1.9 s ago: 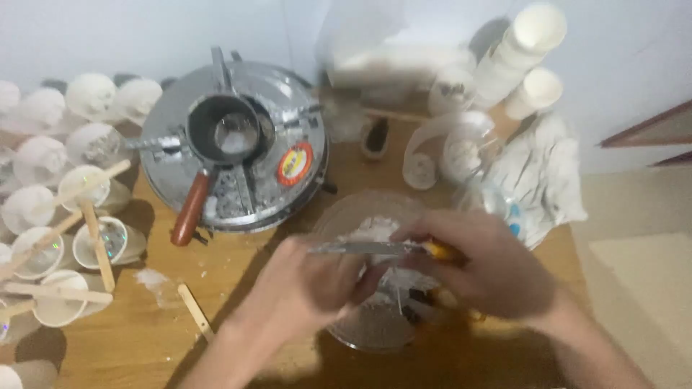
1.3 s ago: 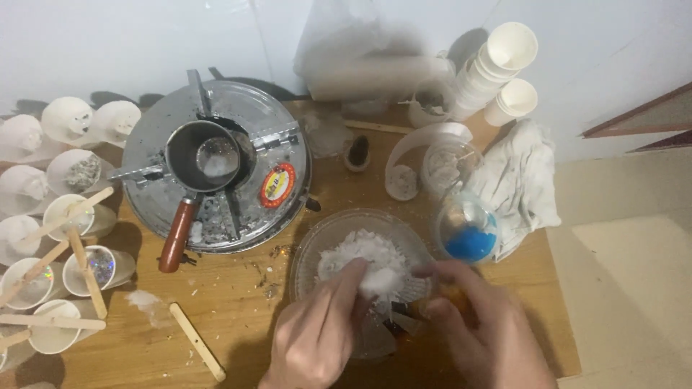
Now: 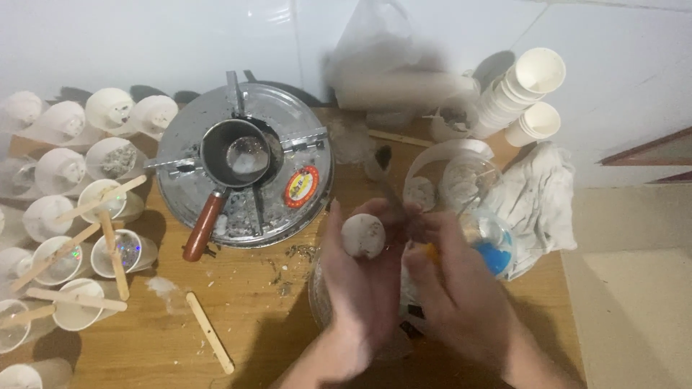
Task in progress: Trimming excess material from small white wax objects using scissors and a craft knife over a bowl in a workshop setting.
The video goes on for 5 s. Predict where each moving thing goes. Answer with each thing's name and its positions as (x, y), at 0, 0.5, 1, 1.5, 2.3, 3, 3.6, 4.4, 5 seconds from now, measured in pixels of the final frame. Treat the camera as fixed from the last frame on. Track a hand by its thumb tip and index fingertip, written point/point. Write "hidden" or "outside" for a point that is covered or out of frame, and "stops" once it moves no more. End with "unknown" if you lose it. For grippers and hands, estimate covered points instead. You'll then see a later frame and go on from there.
knife with yellow handle: (413, 229) (391, 259) (399, 254) (400, 259) (410, 248) (414, 243) (410, 243) (410, 247) (415, 239)
small white wax piece: (363, 236) (371, 246) (377, 258) (377, 259) (388, 248) (390, 247) (387, 246) (387, 252) (390, 243)
left hand: (334, 208)/(383, 209) (320, 215)/(407, 237) (339, 220)/(417, 249) (331, 221)/(424, 251) (363, 200)/(427, 215) (340, 215)/(421, 235) (355, 202)/(421, 208) (347, 216)/(429, 232) (343, 210)/(419, 238)
right hand: (413, 249)/(407, 223) (405, 276)/(397, 272) (407, 274)/(402, 243) (404, 273)/(397, 246) (415, 258)/(400, 231) (417, 255)/(412, 248) (411, 257)/(402, 259) (412, 257)/(398, 240) (415, 253)/(408, 238)

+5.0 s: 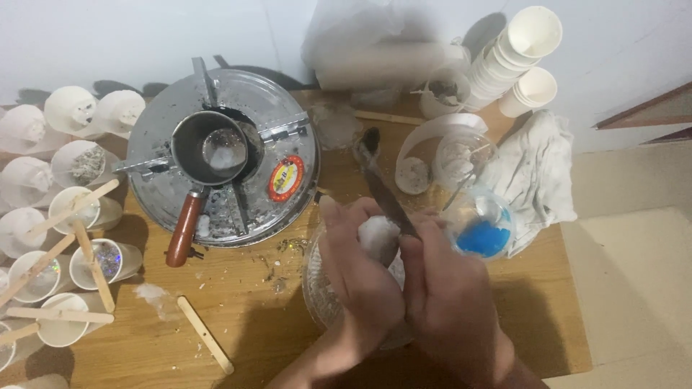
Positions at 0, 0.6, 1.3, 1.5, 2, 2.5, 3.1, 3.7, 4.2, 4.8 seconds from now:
left hand: (324, 207)/(409, 229) (325, 203)/(404, 201) (330, 195)/(419, 199) (333, 197)/(416, 204) (328, 215)/(403, 217) (332, 231)/(415, 217) (328, 227)/(423, 205) (333, 215)/(417, 212) (338, 228)/(421, 228) (311, 232)/(410, 217)
right hand: (407, 245)/(399, 228) (399, 245)/(381, 248) (401, 246)/(390, 215) (405, 244)/(380, 236) (404, 241)/(402, 260) (395, 241)/(388, 275) (402, 242)/(385, 207) (410, 238)/(393, 229) (400, 246)/(368, 218) (397, 253)/(389, 225)

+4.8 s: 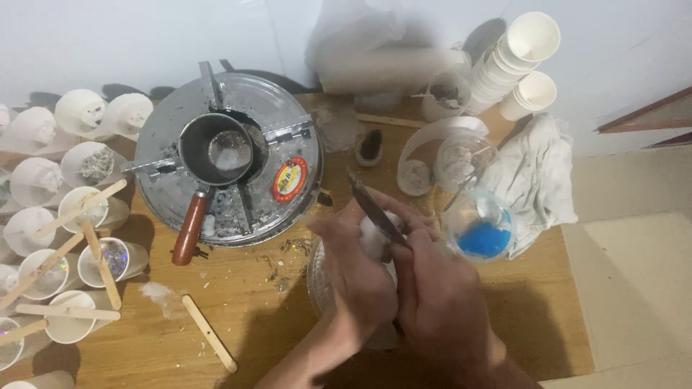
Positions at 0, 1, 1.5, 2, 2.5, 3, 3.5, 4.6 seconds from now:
small white wax piece: (377, 237) (375, 245) (377, 246) (378, 243) (382, 244) (380, 246) (379, 248) (369, 250)
left hand: (313, 231)/(410, 218) (337, 240)/(421, 240) (333, 246)/(407, 227) (374, 278)/(388, 268) (340, 249)/(372, 246) (354, 248)/(370, 258) (360, 235)/(407, 238) (316, 218)/(417, 263)
right hand: (397, 253)/(390, 226) (397, 254)/(385, 226) (398, 251)/(403, 302) (401, 245)/(381, 234) (407, 242)/(400, 269) (401, 243)/(399, 272) (400, 248)/(391, 264) (397, 250)/(418, 290)

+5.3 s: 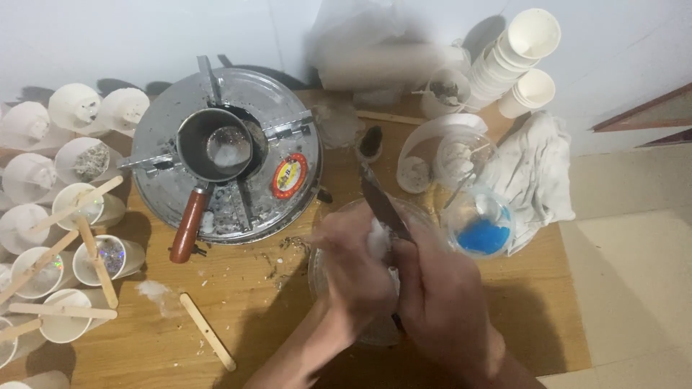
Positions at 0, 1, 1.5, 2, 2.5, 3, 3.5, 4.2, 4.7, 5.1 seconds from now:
knife with yellow handle: (401, 234) (387, 240) (397, 231) (403, 232) (422, 244) (414, 254) (453, 223) (458, 212) (441, 229) (419, 241)
small white wax piece: (378, 240) (376, 240) (374, 240) (381, 244) (375, 244) (379, 262) (406, 244) (413, 238) (392, 246) (366, 264)
left hand: (379, 223)/(382, 251) (327, 242)/(407, 241) (325, 253)/(372, 257) (346, 234)/(413, 245) (292, 207)/(413, 249) (315, 197)/(386, 278) (423, 286)/(416, 218) (367, 291)/(349, 218) (386, 223)/(388, 200) (330, 222)/(384, 216)
right hand: (404, 249)/(390, 216) (390, 256)/(382, 210) (398, 245)/(383, 242) (405, 242)/(420, 289) (429, 258)/(434, 274) (385, 278)/(387, 232) (411, 254)/(417, 251) (437, 234)/(429, 239) (416, 245)/(413, 263) (400, 254)/(388, 237)

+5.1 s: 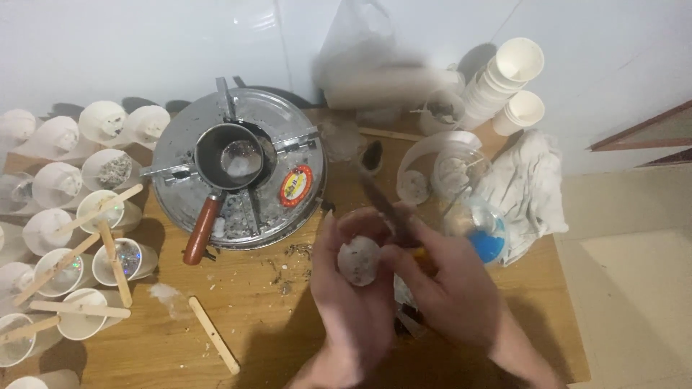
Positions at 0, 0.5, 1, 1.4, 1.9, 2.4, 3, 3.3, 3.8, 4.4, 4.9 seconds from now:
knife with yellow handle: (409, 240) (402, 248) (408, 235) (403, 248) (384, 248) (387, 245) (390, 248) (385, 252) (386, 249) (392, 233) (390, 234)
small white wax piece: (359, 260) (368, 244) (373, 244) (358, 235) (357, 238) (359, 238) (359, 242) (358, 245) (359, 243) (364, 237) (368, 231)
left hand: (327, 222)/(375, 217) (353, 220)/(372, 174) (347, 207)/(392, 170) (328, 198)/(370, 196) (326, 203)/(384, 216) (331, 198)/(380, 216) (331, 204)/(380, 221) (330, 208)/(382, 229) (325, 206)/(387, 220) (338, 200)/(394, 212) (355, 203)/(389, 225)
right hand: (391, 252)/(380, 237) (393, 257)/(395, 257) (371, 267)/(393, 232) (407, 257)/(402, 258) (388, 264)/(386, 257) (389, 260)/(387, 233) (391, 264)/(381, 250) (383, 269)/(376, 242) (384, 273)/(380, 261) (396, 247)/(386, 218) (393, 246)/(377, 213)

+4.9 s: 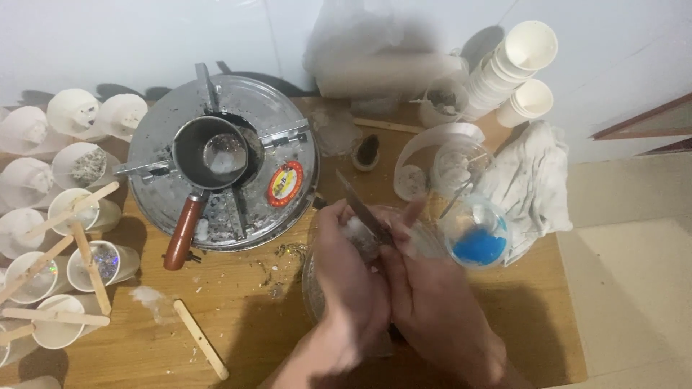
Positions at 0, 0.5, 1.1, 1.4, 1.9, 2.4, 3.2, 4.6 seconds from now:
knife with yellow handle: (384, 238) (390, 237) (388, 241) (391, 245) (406, 238) (389, 244) stops
small white wax piece: (360, 236) (365, 237) (367, 236) (370, 240) (377, 239) (369, 239) (377, 249) (378, 246)
left hand: (346, 204)/(383, 230) (337, 201)/(392, 218) (358, 206)/(389, 235) (364, 209)/(398, 244) (357, 194)/(403, 226) (361, 212)/(389, 242) (373, 211)/(398, 250) (373, 200)/(406, 261)
right hand: (387, 252)/(370, 214) (388, 255)/(375, 218) (391, 259)/(396, 288) (393, 261)/(417, 309) (407, 251)/(394, 211) (391, 258)/(387, 268) (392, 264)/(372, 211) (391, 262)/(372, 205)

